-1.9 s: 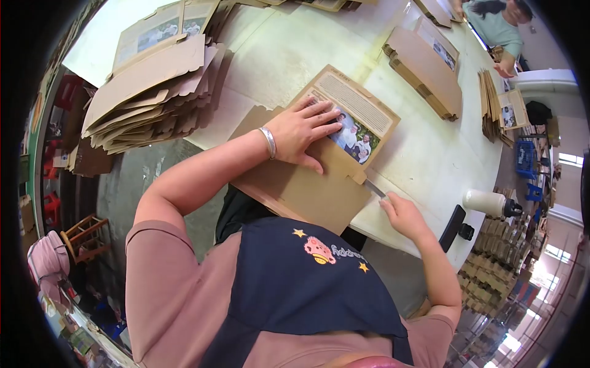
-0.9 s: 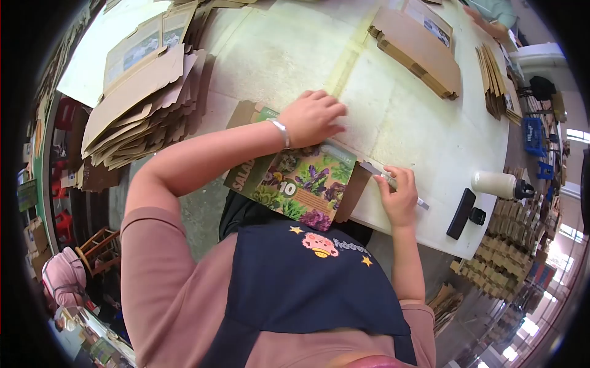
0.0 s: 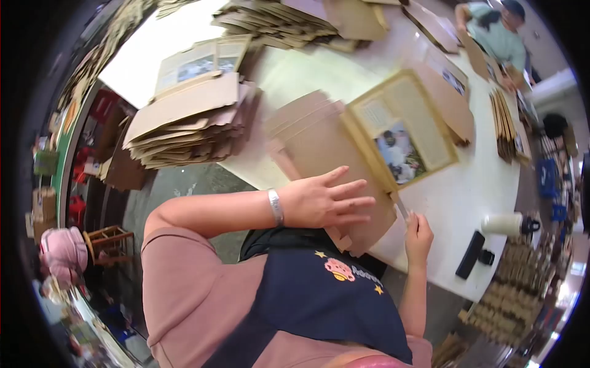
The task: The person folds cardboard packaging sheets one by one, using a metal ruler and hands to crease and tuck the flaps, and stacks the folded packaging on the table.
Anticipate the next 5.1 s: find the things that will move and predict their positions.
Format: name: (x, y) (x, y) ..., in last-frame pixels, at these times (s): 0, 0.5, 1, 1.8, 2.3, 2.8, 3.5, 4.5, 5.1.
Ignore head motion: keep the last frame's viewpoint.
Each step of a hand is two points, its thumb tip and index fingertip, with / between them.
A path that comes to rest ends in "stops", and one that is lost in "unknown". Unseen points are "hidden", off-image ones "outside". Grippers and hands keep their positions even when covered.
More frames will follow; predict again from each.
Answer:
metal ruler: (398, 202) (403, 184) (403, 184) (411, 190) (411, 195) (448, 222) (416, 251) (381, 240) (433, 259)
printed cardboard packaging sheet: (355, 152) (180, 89) (198, 100) (190, 97) stops
printed cardboard packaging sheet: (447, 92) (447, 92) (447, 92) (447, 92) (443, 90) (364, 152) (350, 163) (344, 166) (342, 180)
left hand: (340, 220)/(365, 215) (190, 118)/(197, 100) (200, 123)/(194, 92) (373, 121)/(393, 101) (422, 106)/(429, 107) (320, 200)/(335, 195) (365, 197)/(381, 180) (358, 212)/(361, 183) (346, 223)/(352, 196)
right hand: (409, 216)/(410, 220) (422, 208)/(421, 211) (421, 209)/(421, 211) (423, 207)/(423, 212) (422, 207)/(421, 214) (445, 238)/(445, 241) (431, 257)/(434, 258) (390, 239)/(392, 248) (454, 274)/(456, 273)

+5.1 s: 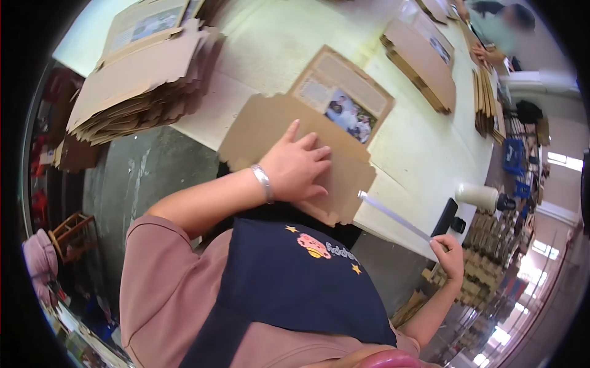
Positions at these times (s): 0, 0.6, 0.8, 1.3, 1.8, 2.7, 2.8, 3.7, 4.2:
metal ruler: (410, 226) (394, 211) (377, 190) (366, 184) (365, 185) (364, 174) (365, 174) (381, 151) (394, 150)
printed cardboard packaging sheet: (315, 138) (315, 152) (311, 149) (310, 151) (311, 148) (296, 176) (296, 172) (303, 44) (118, 60)
left hand: (323, 188)/(328, 158) (303, 166)/(331, 121) (306, 167)/(334, 120) (305, 168)/(334, 126) (330, 125)/(334, 82) (359, 150)/(361, 129) (357, 151)/(368, 128) (289, 126)/(304, 112) (133, 72)/(128, 74)
right hand: (433, 243)/(434, 242) (412, 235)/(416, 235) (396, 208)/(400, 210) (378, 198)/(379, 213) (373, 197)/(379, 193) (373, 182)/(384, 175) (372, 183)/(384, 176) (391, 178)/(388, 181) (403, 186)/(404, 185)

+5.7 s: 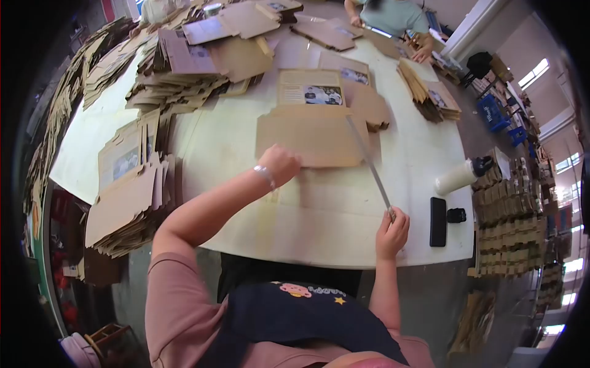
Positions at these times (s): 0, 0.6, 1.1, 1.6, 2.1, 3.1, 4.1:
metal ruler: (379, 182) (357, 202) (379, 241) (338, 240) (333, 243) (379, 230) (333, 227)
printed cardboard packaging sheet: (312, 120) (269, 187) (270, 193) (267, 194) (261, 194) (267, 217) (259, 218)
left hand: (289, 166)/(286, 168) (287, 207)/(292, 179) (290, 211)/(293, 184) (290, 211)/(294, 184) (294, 225)/(291, 201) (278, 227)/(276, 187) (273, 232)/(276, 189)
right hand: (387, 212)/(394, 209) (378, 222)/(380, 216) (401, 241)/(408, 242) (351, 240)/(357, 237) (348, 239)/(352, 245) (402, 240)/(409, 238) (344, 230)/(353, 240)

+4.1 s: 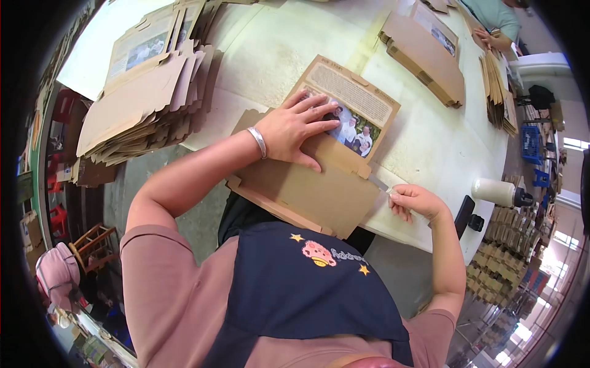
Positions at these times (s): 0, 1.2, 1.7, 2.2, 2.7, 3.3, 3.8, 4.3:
metal ruler: (380, 186) (376, 179) (373, 178) (390, 180) (398, 143) (399, 154) (398, 167) (390, 172)
printed cardboard packaging sheet: (318, 155) (307, 181) (308, 179) (392, 164) (229, 28) (142, 77) (134, 76) (134, 76)
left hand: (317, 169)/(338, 121) (326, 138)/(300, 147) (364, 150)/(375, 124) (342, 190)/(381, 164) (260, 97)/(268, 66) (149, 115)/(136, 67) (290, 57)/(310, 24) (408, 68)/(405, 66)
right hand: (391, 194)/(394, 207) (384, 185)/(398, 179) (382, 187)/(394, 185) (401, 190)/(402, 194) (418, 181)/(416, 183) (416, 186)/(416, 187) (410, 187)/(414, 189) (405, 189)/(410, 197)

